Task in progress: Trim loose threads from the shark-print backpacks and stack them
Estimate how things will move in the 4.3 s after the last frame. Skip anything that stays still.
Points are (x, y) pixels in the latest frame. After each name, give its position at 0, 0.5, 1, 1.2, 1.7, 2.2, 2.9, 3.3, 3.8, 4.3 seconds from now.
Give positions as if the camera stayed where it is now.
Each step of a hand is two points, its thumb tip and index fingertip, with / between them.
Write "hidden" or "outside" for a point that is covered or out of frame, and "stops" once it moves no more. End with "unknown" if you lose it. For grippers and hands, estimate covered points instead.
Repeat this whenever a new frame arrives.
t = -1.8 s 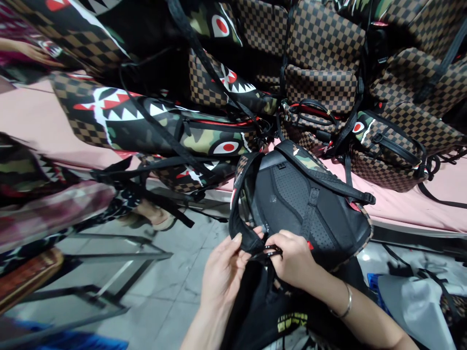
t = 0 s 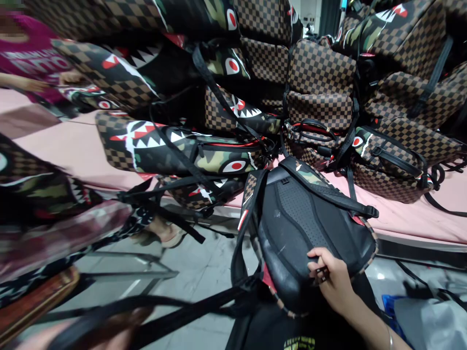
shark-print backpack with black padded back: hidden (308, 230) (308, 220) (307, 220) (306, 220) (306, 220) (307, 219) (306, 219) (310, 218) (307, 221)
small black thread snips: (320, 272) (319, 267) (320, 248) (318, 243) (311, 252) (312, 252) (312, 253) (313, 252) (322, 243) (313, 239)
right hand: (312, 265)/(308, 259) (305, 264)/(302, 269) (306, 247)/(308, 257) (314, 250)/(315, 238) (317, 255)/(311, 250) (318, 255)/(312, 250) (318, 255)/(313, 251) (320, 255)/(314, 251) (311, 251)/(312, 249) (310, 246)/(309, 239)

